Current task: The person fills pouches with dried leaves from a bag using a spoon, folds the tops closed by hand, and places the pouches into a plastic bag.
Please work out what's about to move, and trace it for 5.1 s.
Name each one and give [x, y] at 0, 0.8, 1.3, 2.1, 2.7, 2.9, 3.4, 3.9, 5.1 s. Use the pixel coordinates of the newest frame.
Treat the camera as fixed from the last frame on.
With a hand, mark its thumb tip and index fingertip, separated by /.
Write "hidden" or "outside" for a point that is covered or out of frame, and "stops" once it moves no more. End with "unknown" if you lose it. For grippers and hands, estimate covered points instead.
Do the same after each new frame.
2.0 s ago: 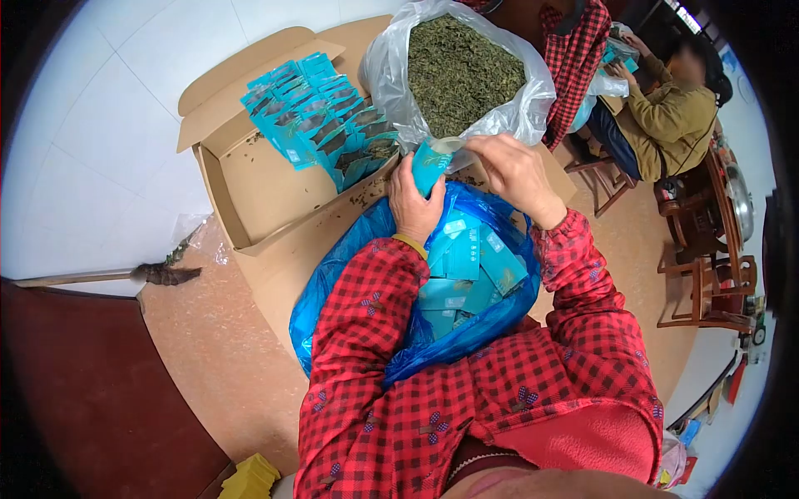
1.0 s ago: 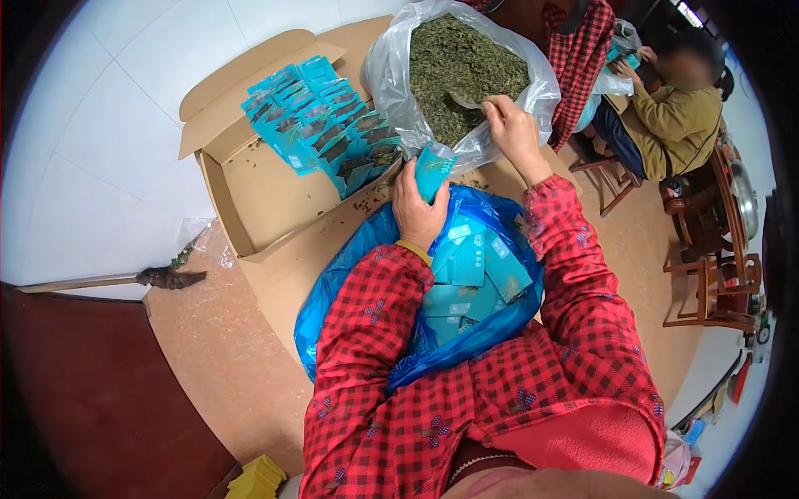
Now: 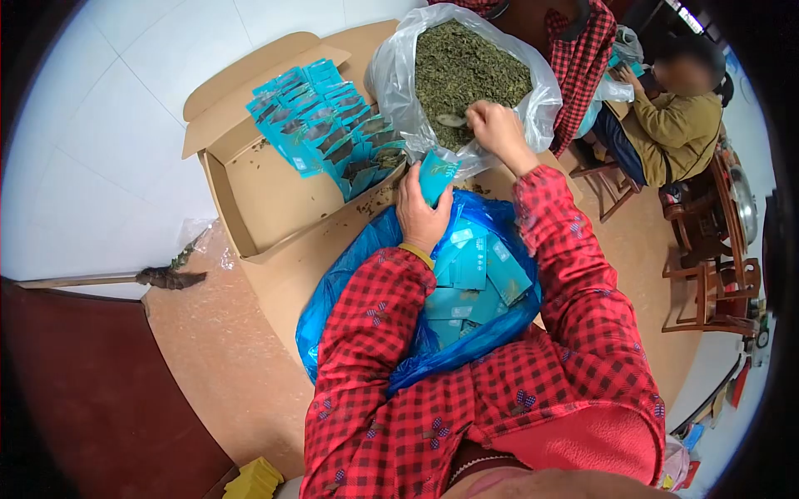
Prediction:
clear plastic spoon: [456, 121] [476, 149] [460, 154] [454, 175] [475, 124] [461, 135] [440, 141] stops
teal pouch: [437, 176] [437, 176] [437, 176] [434, 188] [431, 184] [430, 182] [441, 186] [322, 231] [254, 187]
right hand: [469, 112]/[468, 112] [501, 148]/[497, 142] [495, 181]/[481, 165] [495, 202]/[472, 185] [505, 150]/[495, 133] [485, 159]/[474, 140] [446, 195]/[449, 165] [350, 239]/[330, 202] [369, 247]/[346, 225]

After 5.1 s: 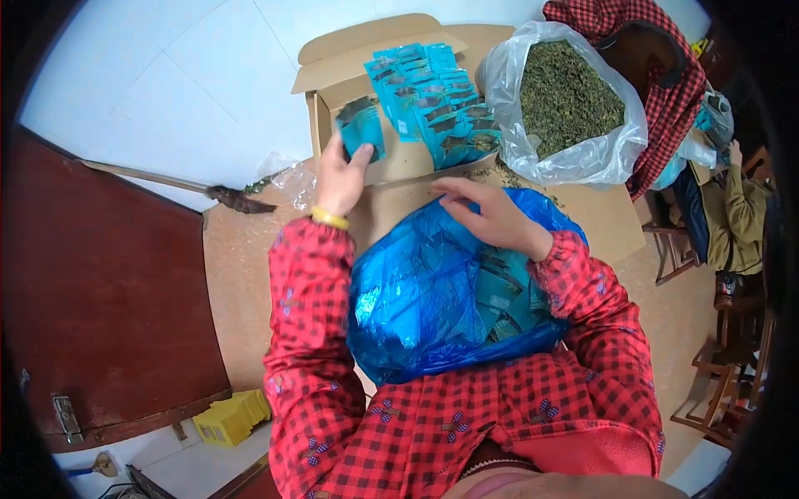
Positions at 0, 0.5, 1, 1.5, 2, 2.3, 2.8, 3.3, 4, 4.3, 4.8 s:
teal pouch: [361, 130] [396, 124] [404, 126] stops
teal pouch: hidden hidden hidden hidden hidden hidden hidden hidden [532, 294] [543, 282] [548, 247]
left hand: [370, 148]/[365, 127] [396, 131]/[390, 118] [403, 124]/[391, 129] [400, 132]/[394, 127] [431, 124]/[435, 110] [538, 232]/[544, 219] [510, 205]/[515, 200] [509, 207]/[513, 202] [516, 226]/[520, 216] [514, 221]/[518, 212] [538, 272]/[551, 257]
right hand: [448, 209]/[435, 184] [474, 229]/[464, 220] [469, 236]/[458, 227] [473, 236]/[463, 227] [525, 284]/[520, 265] [512, 283]/[510, 268] [522, 286]/[512, 276] [559, 278]/[549, 280] [529, 308]/[526, 283] [541, 292]/[533, 275] [562, 251]/[556, 225]

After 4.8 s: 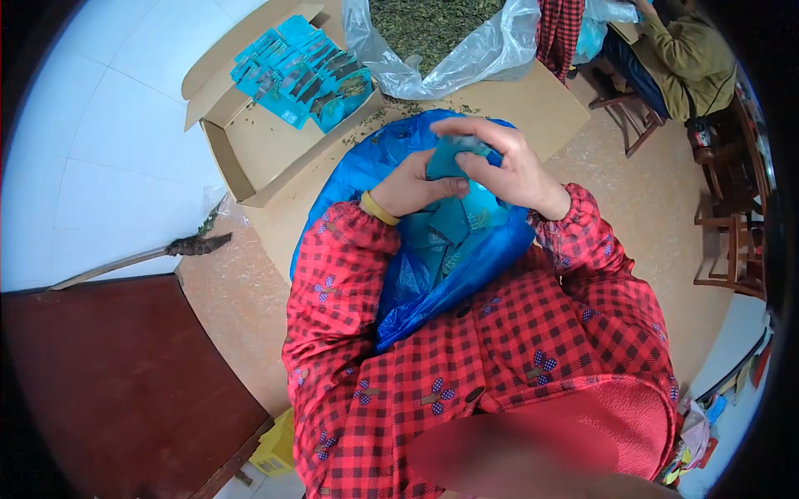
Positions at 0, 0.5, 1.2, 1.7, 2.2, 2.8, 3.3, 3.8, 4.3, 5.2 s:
teal pouch: [454, 158] [444, 143] [457, 143] [462, 130] [441, 116] [427, 118] [416, 115] [403, 112] [406, 110] [412, 111]
left hand: [460, 188]/[471, 167] [457, 159]/[463, 140] [445, 159]/[448, 118] [451, 139]/[457, 103] [451, 136]/[437, 106] [446, 128]/[419, 106] [442, 131]/[407, 100] [429, 125]/[388, 100] [432, 120]/[389, 94] [432, 124]/[400, 96]
right hand: [466, 156]/[445, 132] [481, 153]/[464, 134] [467, 180]/[456, 154] [467, 158]/[454, 143] [444, 129]/[452, 130] [439, 84]/[430, 68] [414, 87]/[405, 71] [430, 63]/[424, 57] [425, 81]/[420, 73] [416, 124]/[432, 107]

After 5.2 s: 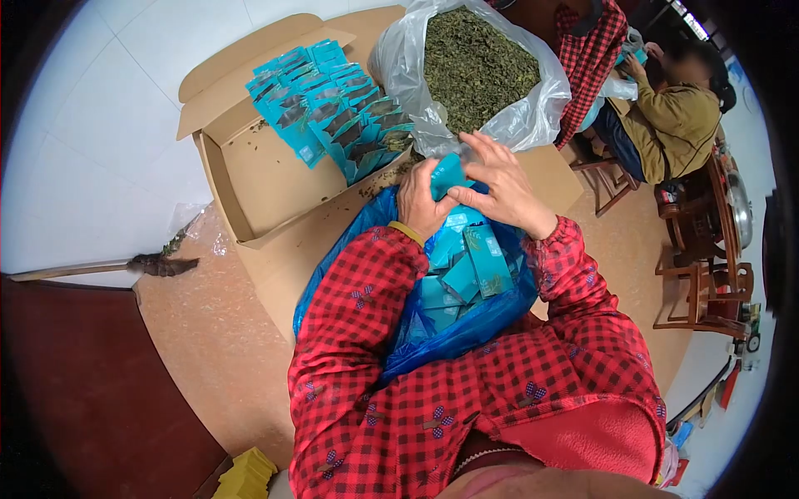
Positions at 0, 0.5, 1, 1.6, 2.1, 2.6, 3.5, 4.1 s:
clear plastic spoon: [438, 115] [438, 115] [438, 115] [464, 107] [472, 93] [478, 94] [469, 167] [497, 125]
right hand: [455, 194]/[468, 177] [445, 200]/[456, 190] [466, 147]/[465, 135] [469, 121]/[469, 115] [481, 94]/[481, 94] [494, 98]/[491, 97] [487, 181]/[482, 172] [526, 156]/[521, 143]

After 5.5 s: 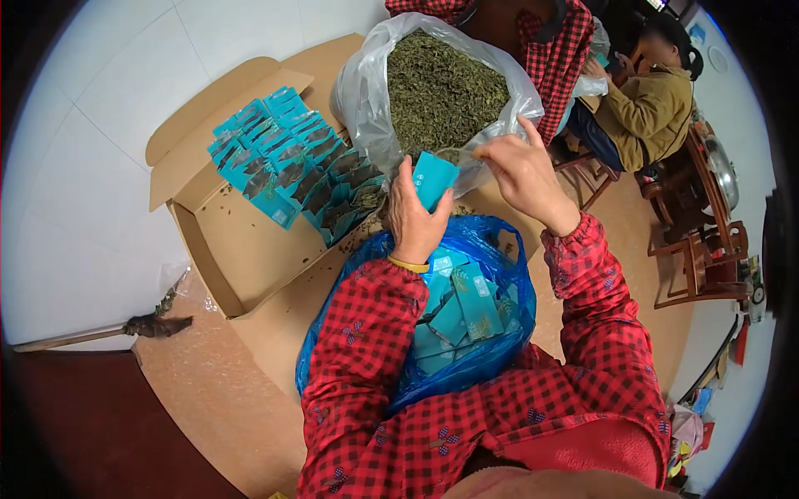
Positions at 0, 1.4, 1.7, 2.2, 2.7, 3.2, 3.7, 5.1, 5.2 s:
clear plastic spoon: [459, 155] [447, 137] [446, 164] [443, 153] [443, 127] [444, 166] [452, 152] [448, 165] [443, 174]
right hand: [491, 160]/[481, 152] [471, 133]/[468, 133] [476, 166]/[471, 164] [460, 142]/[459, 145] [462, 121]/[461, 124] [475, 172]/[465, 165] [482, 161]/[474, 150] [479, 165]/[479, 158] [474, 176]/[471, 172]

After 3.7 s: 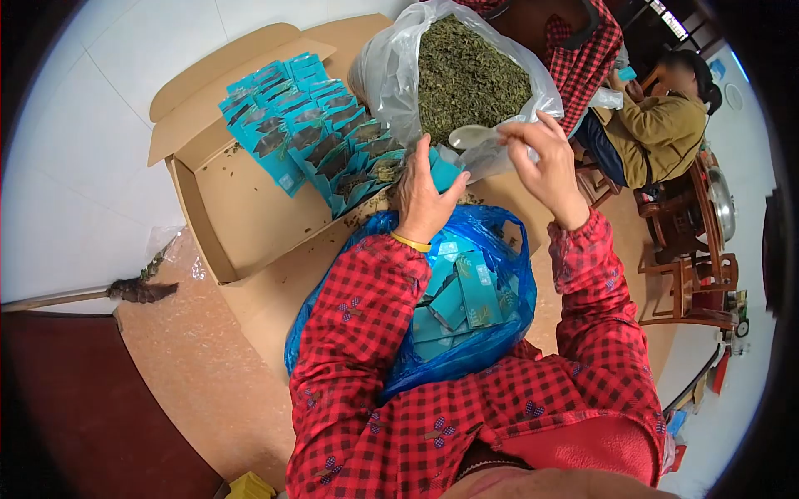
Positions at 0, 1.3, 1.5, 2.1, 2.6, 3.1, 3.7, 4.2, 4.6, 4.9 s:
clear plastic spoon: [477, 136] [471, 148] [466, 156] [439, 118] [468, 135] [469, 134] [446, 132] stops
teal pouch: [444, 170] [443, 171] [443, 171] [443, 171] [444, 169] [442, 167] [456, 188] [527, 167] [516, 187] [514, 198]
right hand: [505, 149]/[499, 137] [503, 152]/[504, 146] [497, 162]/[495, 157] [451, 108]/[455, 111] [493, 139]/[495, 136] [498, 152]/[493, 141] [479, 196]/[470, 185] [556, 185]/[556, 175] [528, 207]/[529, 195] [531, 211]/[536, 199]

